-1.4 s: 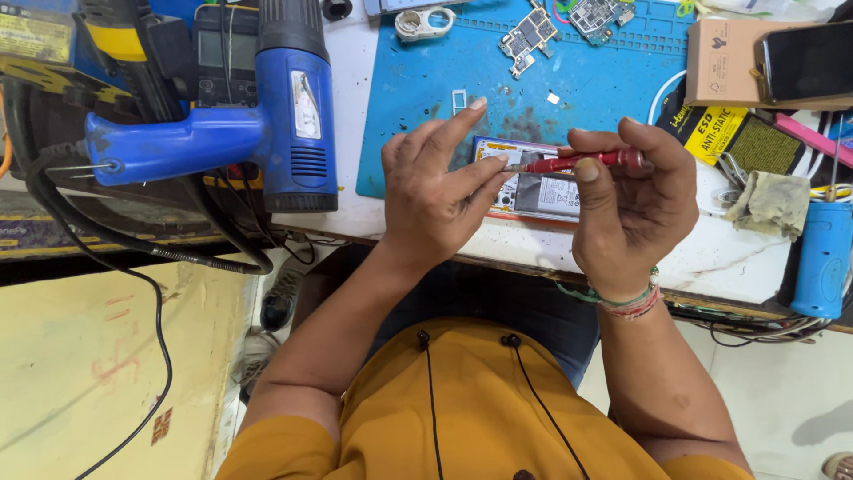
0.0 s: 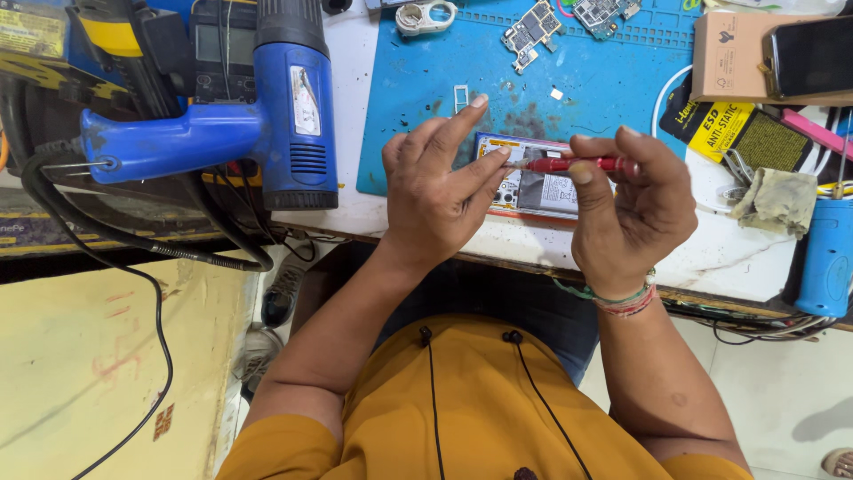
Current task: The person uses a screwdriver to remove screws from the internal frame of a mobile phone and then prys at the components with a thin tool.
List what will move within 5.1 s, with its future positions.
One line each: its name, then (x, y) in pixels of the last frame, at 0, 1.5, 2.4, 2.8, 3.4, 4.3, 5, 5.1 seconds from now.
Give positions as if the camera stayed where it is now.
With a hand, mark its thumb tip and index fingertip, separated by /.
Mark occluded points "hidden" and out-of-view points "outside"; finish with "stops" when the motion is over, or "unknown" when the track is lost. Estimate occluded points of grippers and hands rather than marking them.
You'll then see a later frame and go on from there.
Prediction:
red precision screwdriver: (576, 165) (676, 136) (676, 191) (660, 195) (653, 201) (679, 196) (684, 190) (676, 190)
left hand: (504, 174)/(506, 152) (540, 225)/(516, 177) (577, 224)/(571, 197) (568, 218)/(563, 211) (559, 209)/(556, 202) (573, 226)/(562, 200) stops
right hand: (580, 162)/(622, 134) (670, 123)/(693, 120) (693, 184)/(737, 163) (672, 191)/(724, 165) (660, 196)/(715, 179) (679, 209)/(737, 180) (657, 186)/(695, 163) (656, 199)/(697, 188)

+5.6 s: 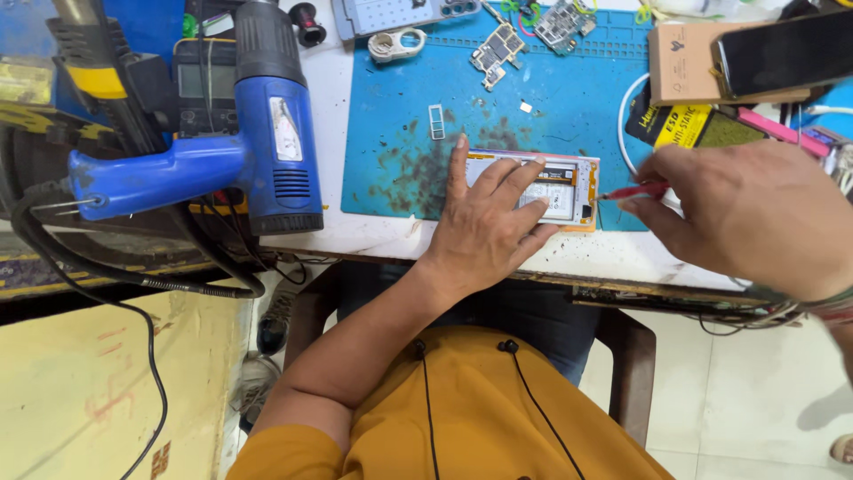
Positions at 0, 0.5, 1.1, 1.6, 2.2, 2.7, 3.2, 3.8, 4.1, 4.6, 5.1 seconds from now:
red precision screwdriver: (648, 189) (624, 192) (625, 188) (655, 169) (440, 180) (544, 171) (589, 176) (589, 180) (584, 187) (438, 144) (511, 143)
left hand: (554, 230)/(541, 205) (555, 230)/(544, 204) (557, 225)/(548, 200) (553, 242)/(550, 189) (375, 218)/(365, 203) (475, 211)/(464, 180) (511, 196)/(509, 184) (512, 196)/(510, 185) (509, 199)/(506, 187) (414, 206)/(411, 192) (450, 191)/(425, 159)
right hand: (633, 202)/(681, 204) (632, 195)/(673, 198) (630, 190)/(670, 199) (628, 175)/(653, 171) (439, 191)/(450, 165) (556, 170)/(587, 143) (602, 177)/(639, 152) (593, 185)/(636, 162) (586, 190)/(632, 172) (432, 148)/(442, 127) (522, 139)/(548, 106)

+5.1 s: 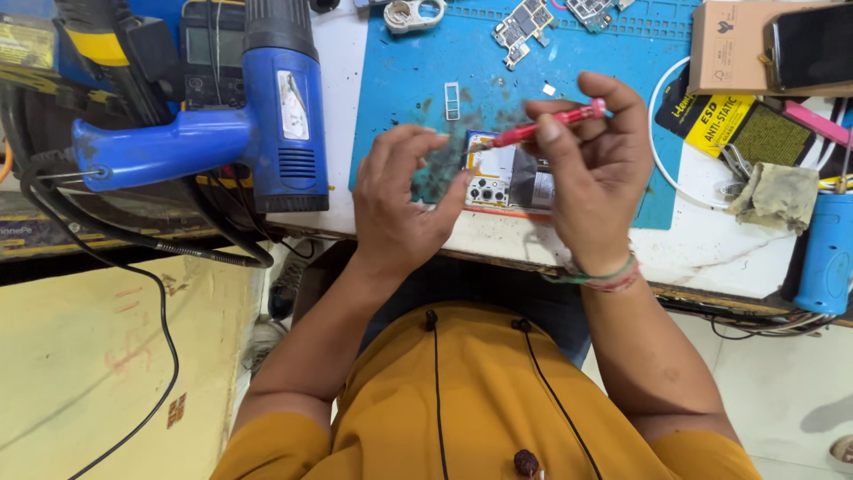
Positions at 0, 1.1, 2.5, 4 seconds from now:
red precision screwdriver: (537, 128) (690, 181) (659, 193) (403, 83)
left hand: (466, 176)/(443, 141) (571, 227)/(561, 183) (567, 226)/(558, 194) (561, 224)/(563, 177)
right hand: (549, 125)/(581, 89) (689, 189)/(750, 162) (646, 208)/(675, 198) (407, 77)/(405, 57)

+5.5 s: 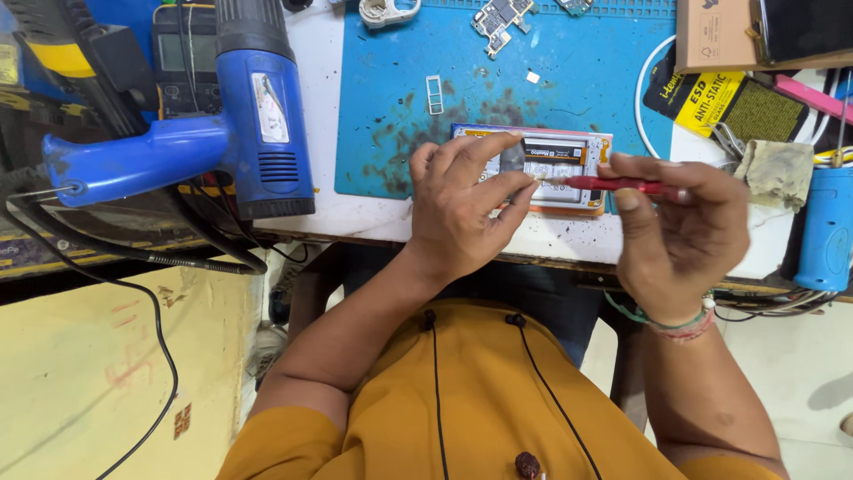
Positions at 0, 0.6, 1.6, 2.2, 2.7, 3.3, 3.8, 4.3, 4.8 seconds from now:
red precision screwdriver: (618, 185) (617, 186) (633, 196) (633, 203) (612, 206) (611, 142) (360, 83) (610, 124) (613, 167)
left hand: (530, 192)/(528, 182) (532, 195)/(531, 183) (553, 226)/(544, 196) (549, 215)/(539, 196) (551, 219)/(541, 198) (550, 215)/(540, 196) (542, 219)/(551, 171) (530, 192)/(503, 182) (527, 185)/(522, 175)
right hand: (624, 189)/(665, 172) (627, 190)/(669, 176) (631, 198)/(650, 173) (618, 219)/(659, 210) (619, 211)/(662, 217) (584, 157)/(596, 141) (357, 83)/(351, 59) (632, 120)/(667, 98) (636, 169)/(671, 144)

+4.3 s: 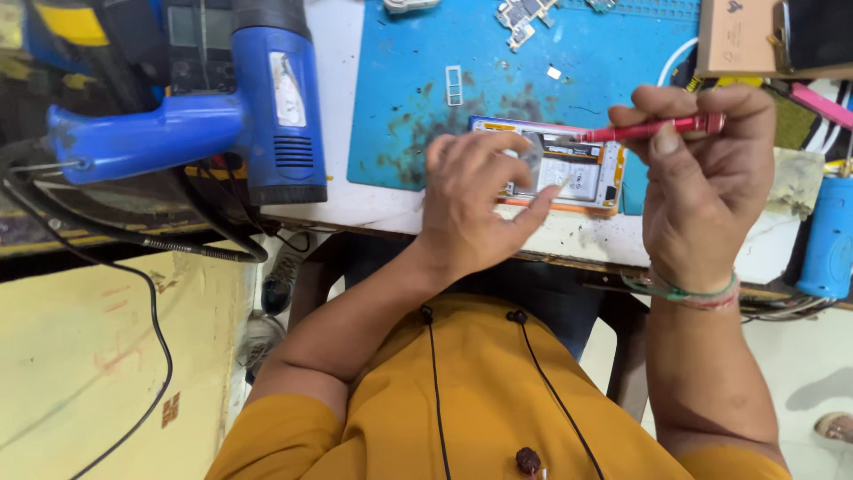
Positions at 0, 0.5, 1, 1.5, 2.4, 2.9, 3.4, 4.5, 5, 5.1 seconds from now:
red precision screwdriver: (640, 131) (638, 173) (638, 182) (642, 177) (676, 144) (653, 147) (659, 139) (381, 91) (626, 127) (618, 141)
left hand: (552, 194)/(525, 183) (549, 188)/(545, 177) (550, 189)/(547, 179) (563, 203)/(555, 170) (568, 216)/(559, 187) (568, 218)/(558, 186) (570, 217)/(559, 185) (559, 213)/(559, 154) (541, 189)/(514, 175) (536, 185)/(516, 161)
right hand: (662, 128)/(699, 108) (662, 176)/(699, 154) (653, 187)/(689, 174) (657, 183)/(704, 142) (656, 144)/(702, 141) (652, 147)/(696, 127) (657, 141)/(682, 124) (388, 99)/(370, 67) (647, 114)/(679, 89) (640, 129)/(669, 103)

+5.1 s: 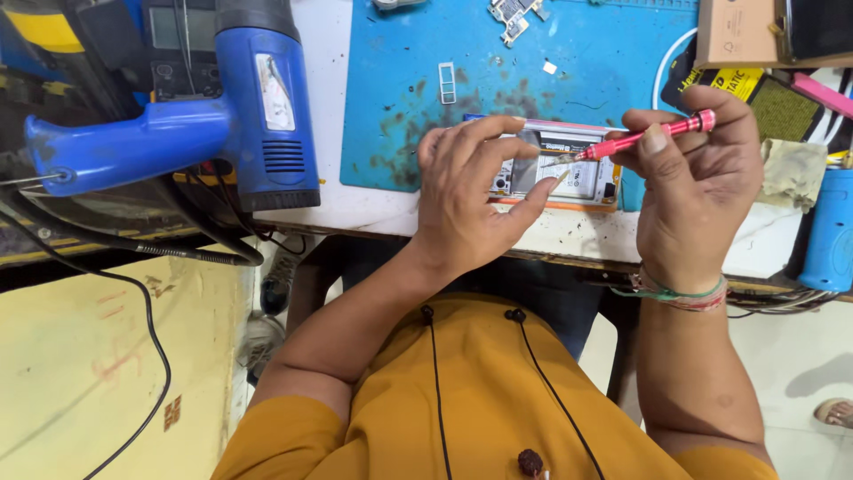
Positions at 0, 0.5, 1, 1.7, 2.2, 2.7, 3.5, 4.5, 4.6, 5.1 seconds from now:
red precision screwdriver: (634, 140) (648, 165) (664, 164) (705, 126) (711, 123) (687, 134) (692, 119) (452, 64) (460, 65) (661, 134)
left hand: (548, 183)/(529, 159) (561, 189)/(559, 176) (580, 206)/(569, 169) (582, 212)/(573, 180) (581, 211)/(572, 179) (581, 211)/(571, 179) (582, 211)/(570, 181) (571, 262)/(544, 253) (567, 262)/(536, 255) (563, 195)/(554, 165)
right hand: (658, 128)/(689, 101) (656, 167)/(698, 140) (676, 167)/(725, 128) (717, 120)/(743, 93) (686, 127)/(728, 105) (700, 114)/(745, 135) (678, 138)/(698, 99) (451, 58)/(463, 38) (457, 56)/(473, 40) (684, 110)/(727, 87)

